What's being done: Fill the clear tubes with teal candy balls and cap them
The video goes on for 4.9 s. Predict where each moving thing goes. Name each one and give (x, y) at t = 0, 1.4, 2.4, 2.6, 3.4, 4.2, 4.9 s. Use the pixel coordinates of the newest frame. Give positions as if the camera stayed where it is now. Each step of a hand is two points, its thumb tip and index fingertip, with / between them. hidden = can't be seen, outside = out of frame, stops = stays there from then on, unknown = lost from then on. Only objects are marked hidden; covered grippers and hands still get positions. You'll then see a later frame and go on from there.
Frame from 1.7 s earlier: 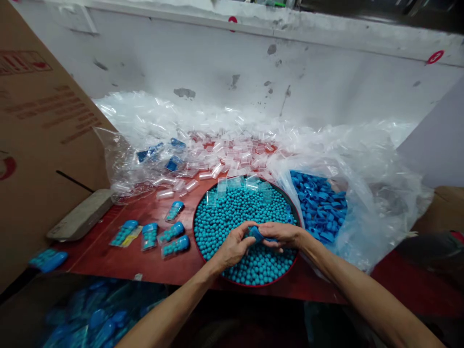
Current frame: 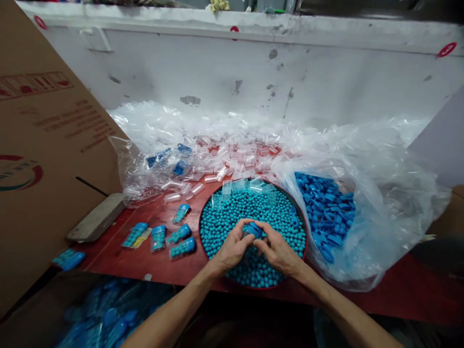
candy-filled tube with blue cap: (252, 232) (254, 237) (253, 242) (254, 241) (255, 243) (257, 252) hidden
left hand: (256, 236)/(257, 226) (258, 240)/(258, 226) (259, 244)/(258, 232) (260, 244)/(260, 233) (261, 246)/(261, 233) (261, 247)/(262, 241) (174, 241)/(167, 227)
right hand: (254, 242)/(251, 224) (248, 261)/(253, 226) (262, 240)/(255, 232) (261, 241)/(256, 233) (265, 240)/(261, 236) (249, 267)/(256, 234) (264, 249)/(266, 228)

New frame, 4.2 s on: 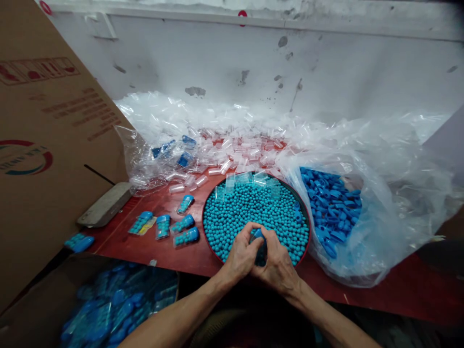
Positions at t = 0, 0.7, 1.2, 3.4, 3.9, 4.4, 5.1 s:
left hand: (263, 239)/(264, 233) (177, 230)/(171, 216) (196, 216)/(197, 205) (156, 306)/(156, 288) unknown
right hand: (250, 257)/(258, 226) (266, 241)/(268, 221) (262, 248)/(258, 236) unknown

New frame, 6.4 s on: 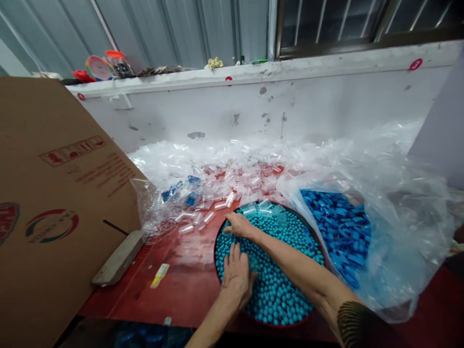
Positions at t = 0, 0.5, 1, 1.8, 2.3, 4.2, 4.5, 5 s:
bunch of clear tubes: (246, 261) (257, 252) (260, 255) (265, 254) (265, 254) (277, 250) (277, 251) (249, 251)
left hand: (252, 272)/(248, 261) (254, 263)/(252, 239) (258, 263)/(256, 245) (263, 263)/(262, 242) (265, 267)/(265, 242) unknown
right hand: (224, 231)/(225, 220) (260, 243)/(252, 244) (252, 211)/(247, 211) (261, 215)/(264, 210) (269, 243)/(259, 240) (275, 226)/(267, 222) (282, 222)/(271, 220) (273, 308)/(263, 291)

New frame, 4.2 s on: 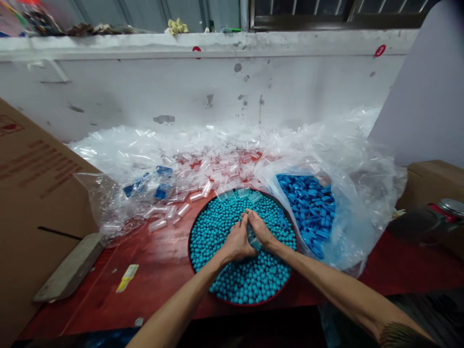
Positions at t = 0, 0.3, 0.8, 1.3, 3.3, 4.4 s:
bunch of clear tubes: (252, 236) (252, 236) (224, 241) (218, 245) (234, 242) (237, 238)
right hand: (250, 213)/(243, 209) (256, 208)/(247, 207) (247, 291)/(238, 277) (242, 255)/(234, 244) (229, 224)/(229, 214) (262, 221)/(257, 213)

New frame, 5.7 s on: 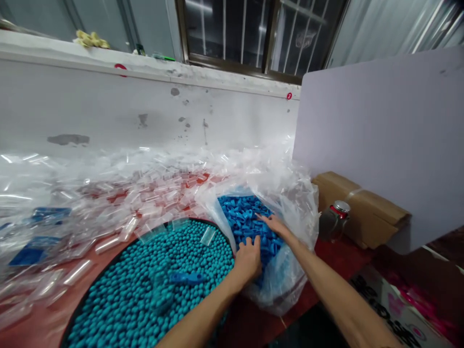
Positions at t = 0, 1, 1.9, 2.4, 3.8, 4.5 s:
handful of blue caps: (257, 242) (218, 234) (198, 265) stops
clear tube of teal candy: hidden hidden (154, 322) (160, 312) (139, 332) (140, 336)
blue plastic cap: hidden hidden hidden (180, 286) (169, 304) (146, 324)
left hand: (256, 264)/(258, 239) (224, 239)/(221, 230) (160, 320)/(153, 302) (164, 321)/(162, 313) (146, 330)/(148, 319) (152, 341)/(159, 307)

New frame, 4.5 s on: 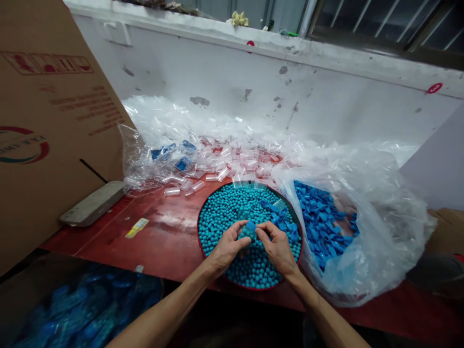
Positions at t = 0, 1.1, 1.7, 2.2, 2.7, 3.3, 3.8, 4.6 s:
clear tube of teal candy: (246, 232) (246, 241) (252, 247) (240, 249) (178, 225) (170, 216) stops
blue plastic cap: (252, 227) (249, 236) (251, 235) (239, 237) (179, 219) (171, 209) stops
blue plastic cap: hidden hidden hidden hidden hidden (264, 208) (270, 228) (263, 224)
left hand: (252, 239)/(251, 225) (252, 243)/(251, 233) (255, 242)/(256, 228) (244, 242)/(245, 235) (186, 222)/(184, 212) (247, 232)/(250, 224) (246, 226)/(243, 224) (251, 236)/(251, 230)
right hand: (258, 229)/(254, 233) (264, 241)/(257, 230) (243, 268)/(252, 226) (233, 268)/(244, 231) (257, 230)/(254, 223) (267, 213)/(268, 213) (277, 233)/(269, 224) (266, 230)/(260, 222)

